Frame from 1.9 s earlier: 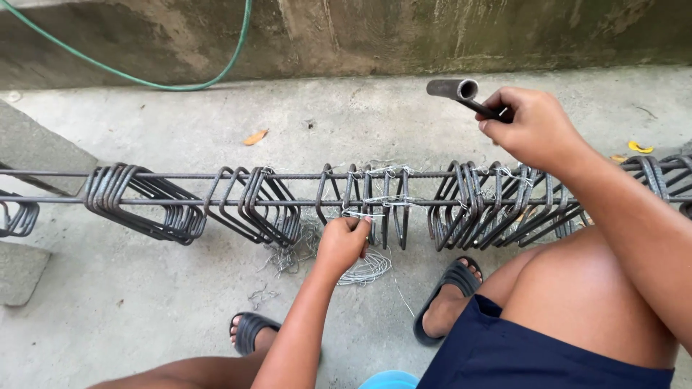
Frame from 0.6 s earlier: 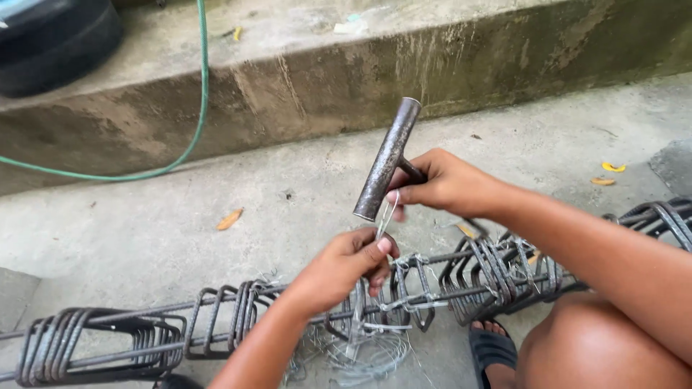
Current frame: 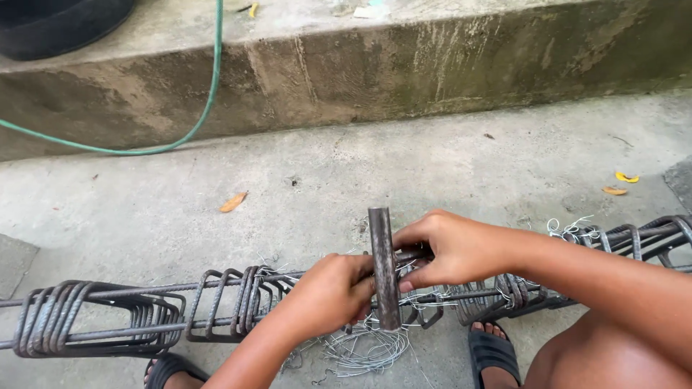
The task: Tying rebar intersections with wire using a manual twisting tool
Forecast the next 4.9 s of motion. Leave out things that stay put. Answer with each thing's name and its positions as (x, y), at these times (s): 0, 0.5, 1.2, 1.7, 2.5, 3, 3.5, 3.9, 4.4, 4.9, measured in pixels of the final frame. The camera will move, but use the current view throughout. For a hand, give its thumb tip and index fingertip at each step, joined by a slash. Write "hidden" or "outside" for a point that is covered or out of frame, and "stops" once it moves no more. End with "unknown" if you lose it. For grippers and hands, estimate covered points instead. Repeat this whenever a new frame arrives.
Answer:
T-handled steel wire twisting tool: (411, 256) (423, 250) (437, 242) (422, 275) (424, 302) (442, 209) (440, 249) (449, 231) (391, 267) (366, 284)
short folded tie wire: (398, 270) (384, 260) (401, 275) (386, 295) (389, 308) (381, 269) (392, 270) (349, 269) (346, 317) (352, 323)
left hand: (372, 286)/(373, 301) (378, 277)/(373, 293) (398, 285)/(400, 306) (380, 302)/(381, 309) (379, 319)/(377, 323) (367, 282)/(363, 288) (382, 276)/(378, 293) (334, 288)/(336, 319) (342, 334)/(350, 353) (349, 334)/(354, 356)
right hand: (409, 288)/(408, 275) (417, 269)/(393, 259) (428, 265)/(430, 274) (433, 286)/(422, 283) (449, 302)/(425, 295) (431, 219)/(421, 229) (428, 269)/(422, 262) (454, 245)/(454, 241) (397, 279)/(398, 273) (375, 294)/(379, 282)

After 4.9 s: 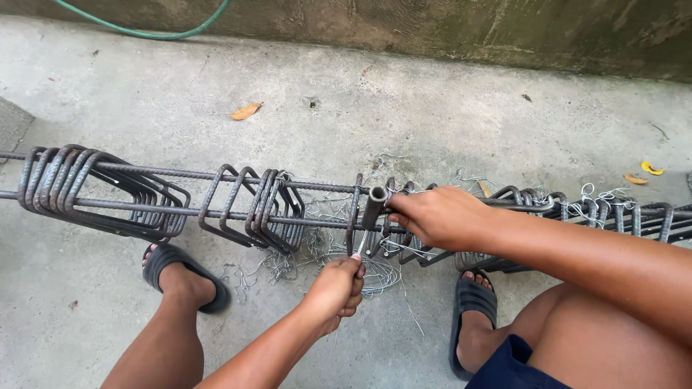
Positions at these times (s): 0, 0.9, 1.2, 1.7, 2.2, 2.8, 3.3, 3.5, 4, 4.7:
T-handled steel wire twisting tool: (387, 209) (389, 198) (418, 165) (440, 143) (461, 137) (451, 121) (474, 119) (492, 106) (462, 102) (446, 115)
short folded tie wire: (361, 246) (363, 240) (376, 241) (439, 230) (466, 195) (439, 135) (426, 162) (439, 156) (421, 124) (310, 123)
left hand: (356, 257)/(359, 276) (357, 254)/(358, 270) (363, 256)/(365, 281) (416, 236)/(391, 249) (456, 201)/(432, 214) (441, 161)/(430, 180) (414, 135)/(423, 143) (428, 161)/(445, 126) (438, 142)/(429, 107) (325, 129)/(331, 129)
right hand: (394, 219)/(400, 210) (396, 209)/(403, 202) (417, 178)/(422, 177) (428, 153)/(431, 169) (455, 138)/(459, 157) (432, 135)/(427, 129) (460, 140)/(463, 144) (471, 126)/(479, 133) (440, 114)/(449, 122) (432, 96)/(428, 113)

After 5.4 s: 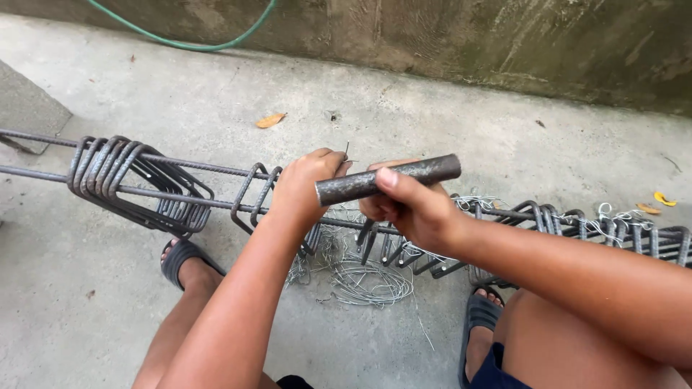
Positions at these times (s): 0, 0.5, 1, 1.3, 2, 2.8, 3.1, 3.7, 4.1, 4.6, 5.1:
T-handled steel wire twisting tool: (391, 186) (400, 155) (405, 148) (426, 135) (364, 167) (385, 133) (471, 158) (419, 160) (424, 171) (436, 195) (443, 204)
short folded tie wire: (347, 155) (334, 159) (337, 157) (320, 118) (382, 251) (383, 247) (379, 231) (382, 232) (381, 229) (316, 257) (323, 294)
rectangular rebar stirrup: (365, 230) (365, 230) (366, 220) (369, 215) (369, 215) (375, 206) (371, 208) (372, 206) (371, 211) (367, 216) (367, 224)
left hand: (344, 167)/(341, 165) (333, 173)/(331, 167) (337, 168)/(333, 168) (317, 141)/(318, 142) (371, 259)/(360, 259) (375, 252)/(359, 255) (374, 237)/(359, 240) (374, 238)/(360, 243) (372, 235)/(360, 242) (369, 245)/(362, 228) (375, 283)/(367, 240)
right hand: (386, 165)/(391, 204) (410, 90)/(416, 121) (412, 67)/(428, 104) (417, 116)/(420, 97) (333, 185)/(345, 192) (353, 152)/(362, 154) (406, 185)/(409, 185) (425, 168)/(429, 165) (402, 184)/(371, 180) (438, 200)/(409, 199) (427, 223)/(398, 214)

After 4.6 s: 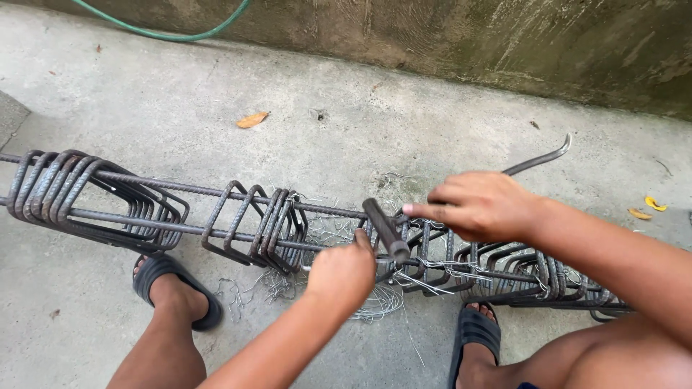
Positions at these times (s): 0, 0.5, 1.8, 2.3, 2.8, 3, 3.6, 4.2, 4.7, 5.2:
T-handled steel wire twisting tool: (438, 203) (445, 211) (442, 194) (392, 149) (413, 173) (380, 155) (411, 148) (397, 148) (387, 139) (396, 141)
short folded tie wire: (307, 268) (315, 307) (313, 298) (379, 233) stops
left hand: (363, 254)/(356, 234) (370, 292)/(361, 247) (364, 289)/(362, 237) (366, 245)/(353, 246) (367, 241)/(357, 245) stops
right hand: (441, 208)/(408, 207) (427, 232)/(396, 223) (441, 206)/(398, 188) (395, 154)/(374, 136) (385, 178)/(367, 180) (370, 157)/(347, 144) (372, 161)/(368, 168) (376, 179)/(376, 185) (362, 154)/(359, 162) (366, 170)/(371, 173)

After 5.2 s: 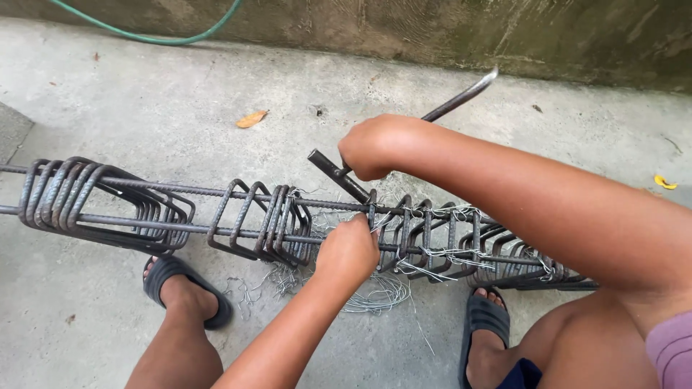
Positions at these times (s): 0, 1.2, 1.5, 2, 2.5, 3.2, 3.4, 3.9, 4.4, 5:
T-handled steel wire twisting tool: (395, 136) (436, 148) (424, 165) (422, 174) (414, 135) (471, 129) (448, 152) (459, 169) (500, 136) (523, 173)
short folded tie wire: (379, 226) (382, 237) (383, 237) (382, 240) (383, 237) (348, 172) (413, 286) (420, 203) (357, 197) (339, 195)
rectangular rebar stirrup: (372, 218) (374, 226) (376, 224) (375, 228) (375, 226) (371, 262) stops
left hand: (373, 235)/(362, 235) (373, 245)/(364, 239) (375, 246)/(368, 236) (372, 248)/(365, 239) (373, 245)/(366, 239) (361, 174)/(356, 216) (465, 265)/(432, 297) (428, 202)/(418, 179) (353, 190)/(355, 191) (342, 210)/(336, 212)
right hand: (366, 166)/(371, 169) (409, 155)/(399, 156) (405, 173)/(369, 166) (411, 175)/(393, 168) (414, 146)/(399, 135) (446, 137)/(465, 160) (421, 160)/(408, 181) (437, 186)/(431, 195) (471, 139)/(480, 150) (485, 175)/(491, 180)

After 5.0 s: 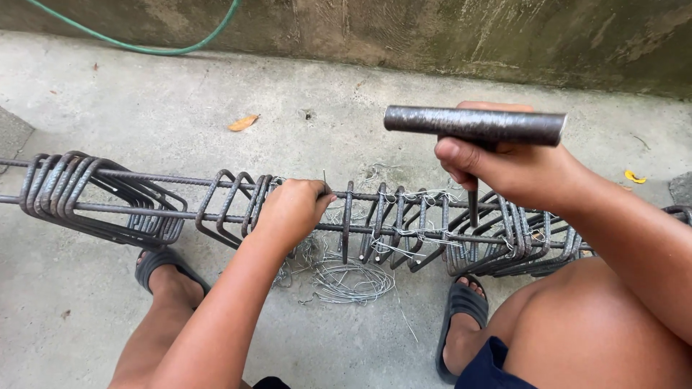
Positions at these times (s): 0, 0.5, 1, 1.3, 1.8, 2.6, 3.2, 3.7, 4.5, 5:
T-handled steel wire twisting tool: (474, 146) (457, 148) (453, 155) (410, 170) (387, 182) (369, 143) (404, 233) (431, 233) (438, 233) (450, 218)
short folded tie wire: (325, 184) (327, 186) (325, 190) (319, 180) (328, 177) (347, 210) (342, 214) (341, 215) (344, 211) (346, 206)
left hand: (329, 197)/(323, 200) (341, 204)/(337, 216) (333, 202)/(332, 214) (334, 205)/(333, 214) (343, 194)/(336, 207) (344, 215)/(340, 220) (339, 217)/(331, 224) (342, 216)/(321, 227) (346, 207)/(340, 210) (349, 201)/(341, 210)
right hand: (442, 150)/(448, 154) (433, 167)/(447, 177) (460, 135)/(469, 178) (409, 162)/(395, 193) (381, 193)/(366, 206) (385, 109)/(359, 144) (430, 256)/(389, 265) (462, 254)/(426, 225) (488, 259)/(459, 248) (502, 234)/(486, 213)

